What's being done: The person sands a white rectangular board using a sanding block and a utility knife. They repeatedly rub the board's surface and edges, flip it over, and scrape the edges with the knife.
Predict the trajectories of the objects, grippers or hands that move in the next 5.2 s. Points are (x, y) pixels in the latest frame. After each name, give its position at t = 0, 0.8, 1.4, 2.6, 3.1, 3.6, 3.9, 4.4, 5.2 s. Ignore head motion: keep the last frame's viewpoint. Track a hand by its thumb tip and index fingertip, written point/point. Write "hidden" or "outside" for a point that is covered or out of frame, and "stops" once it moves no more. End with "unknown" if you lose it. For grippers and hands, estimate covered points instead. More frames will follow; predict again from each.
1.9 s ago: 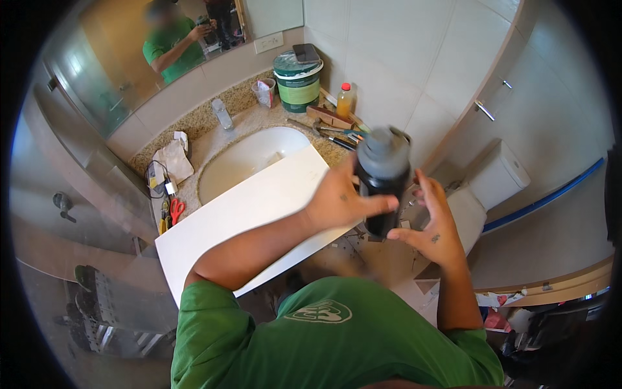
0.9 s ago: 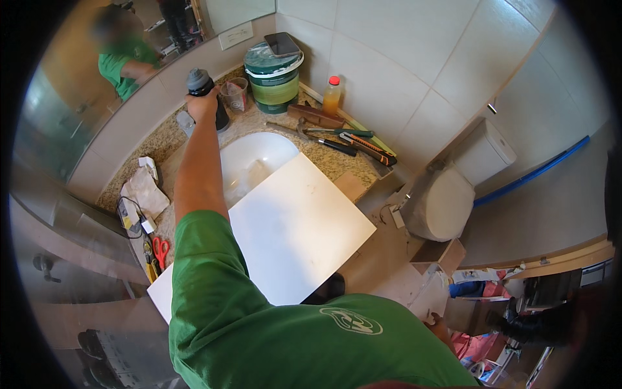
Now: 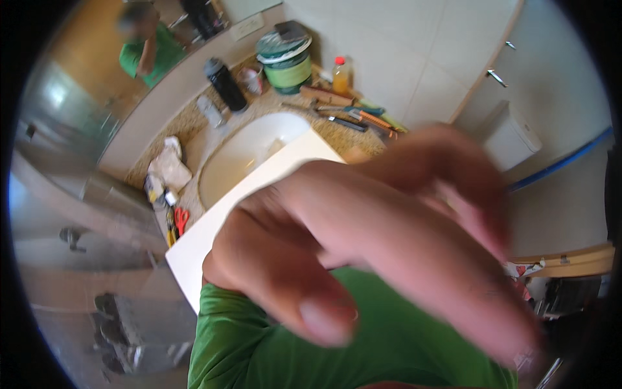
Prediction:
reddish-brown wooden hand plane (sanding block): (327, 96) (327, 96) (327, 96) (327, 96) (327, 96) (332, 93) (331, 90) (331, 89) (350, 117)
right hand: (416, 272)/(425, 262) (417, 282)/(424, 275) (421, 275)/(421, 274) (379, 180)/(381, 184) (351, 99)/(351, 99) (351, 95)/(357, 92) (352, 99)/(354, 96) (351, 91)/(353, 83) (376, 128)/(358, 132)

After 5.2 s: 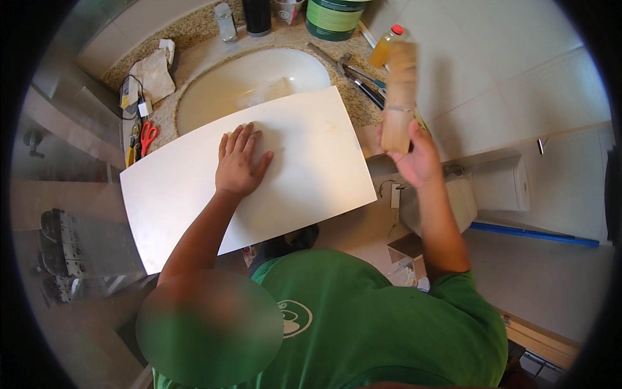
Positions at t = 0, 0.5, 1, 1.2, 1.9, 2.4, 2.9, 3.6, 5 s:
reddish-brown wooden hand plane (sanding block): (399, 97) (388, 123) (335, 84) (331, 76) (335, 89) (333, 87) (336, 100) (352, 148) (366, 117)
left hand: (268, 153)/(257, 132) (276, 99)/(265, 89) (292, 103)/(282, 103) stops
right hand: (416, 122)/(390, 114) (376, 142)/(379, 130) (338, 95)/(359, 88) (334, 88)/(354, 87) (332, 84)/(350, 84) (334, 89)/(353, 84) (339, 111)/(359, 107) (359, 167)/(378, 164) (369, 109)/(376, 112)

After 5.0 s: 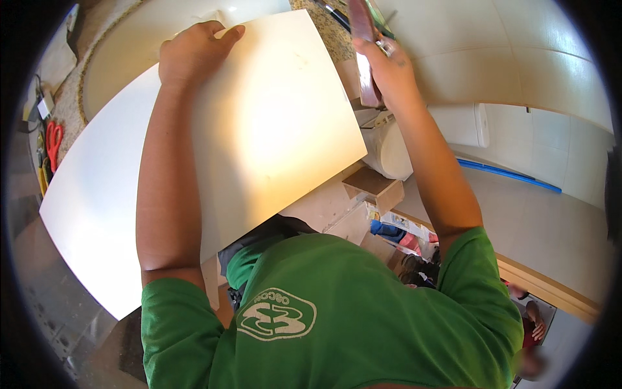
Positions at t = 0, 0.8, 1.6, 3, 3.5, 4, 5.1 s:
reddish-brown wooden hand plane (sanding block): (364, 51) (310, 22) (321, 42) (337, 143) (354, 92) (310, 21) (320, 43)
right hand: (358, 40)/(359, 44) outside (309, 41)/(335, 34) (343, 166)/(349, 134) (351, 105)/(359, 81) (296, 7)/(315, 6) (310, 25)/(325, 16)

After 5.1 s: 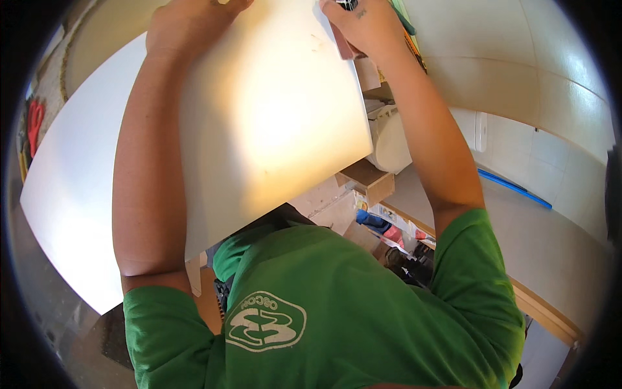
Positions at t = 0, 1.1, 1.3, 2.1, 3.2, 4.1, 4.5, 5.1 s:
reddish-brown wooden hand plane (sanding block): (338, 21) (412, 182) (390, 196) (412, 93) (352, 10) (332, 7) (332, 7) (337, 14)
left hand: outside/(222, 7) outside (331, 77)/(343, 47) outside outside outside stops
right hand: (330, 1)/outside (406, 187)/(409, 182) (388, 198)/(390, 197) (420, 92)/(401, 88) outside outside outside (328, 0)/outside

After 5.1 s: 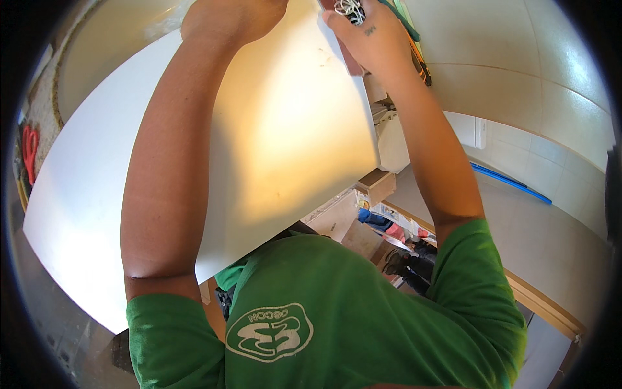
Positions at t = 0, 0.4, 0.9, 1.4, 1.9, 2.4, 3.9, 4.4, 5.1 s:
white rectangular board: (216, 144) (216, 144) (216, 144) (216, 144) (216, 144) (216, 144) (216, 144) (216, 144) (177, 155)
reddish-brown wooden hand plane (sanding block): (342, 27) (395, 148) (391, 212) (383, 204) (383, 211) (402, 203) (452, 203) (434, 185) (385, 124)
left hand: outside/(251, 8) outside/(253, 7) (345, 102)/(351, 62) (347, 147)/(355, 106) (321, 42)/(327, 27) (375, 231)/(386, 187) (408, 228)/(438, 187) (283, 241)/(281, 235) (164, 273)/(176, 271)
right hand: (333, 13)/(356, 8) (385, 153)/(399, 145) (385, 213)/(388, 212) (377, 207)/(383, 207) (379, 211)/(382, 212) (410, 202)/(392, 193) (459, 209)/(440, 185) (445, 186)/(412, 172) (394, 107)/(365, 108)

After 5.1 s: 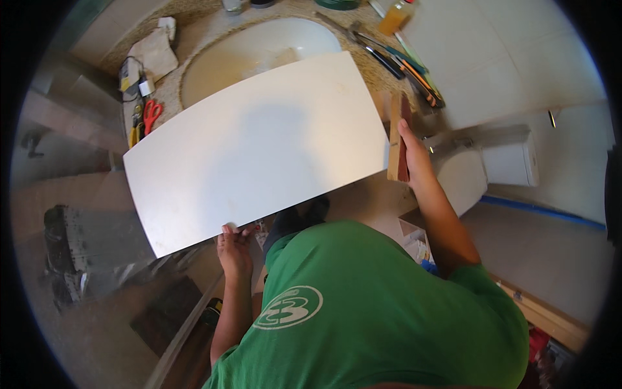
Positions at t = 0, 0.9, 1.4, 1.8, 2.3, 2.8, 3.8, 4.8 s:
white rectangular board: (258, 148) (270, 141) (270, 141) (270, 141) (270, 141) (273, 140) (278, 136) hidden
reddish-brown wooden hand plane (sanding block): (399, 136) (418, 153) (430, 208) (416, 201) (418, 185) (388, 85) (394, 86) hidden
left hand: (222, 227)/(232, 230) (311, 179)/(312, 158) (373, 175)/(386, 143) (374, 186)/(392, 162) (277, 67)/(267, 58) (236, 78)/(223, 95) (237, 77)/(212, 91) unknown
right hand: (403, 122)/(390, 130) (423, 145)/(409, 148) (437, 199)/(421, 204) (422, 192)/(407, 198) (415, 178)/(412, 184) (383, 93)/(397, 89) (345, 168)/(334, 173) unknown

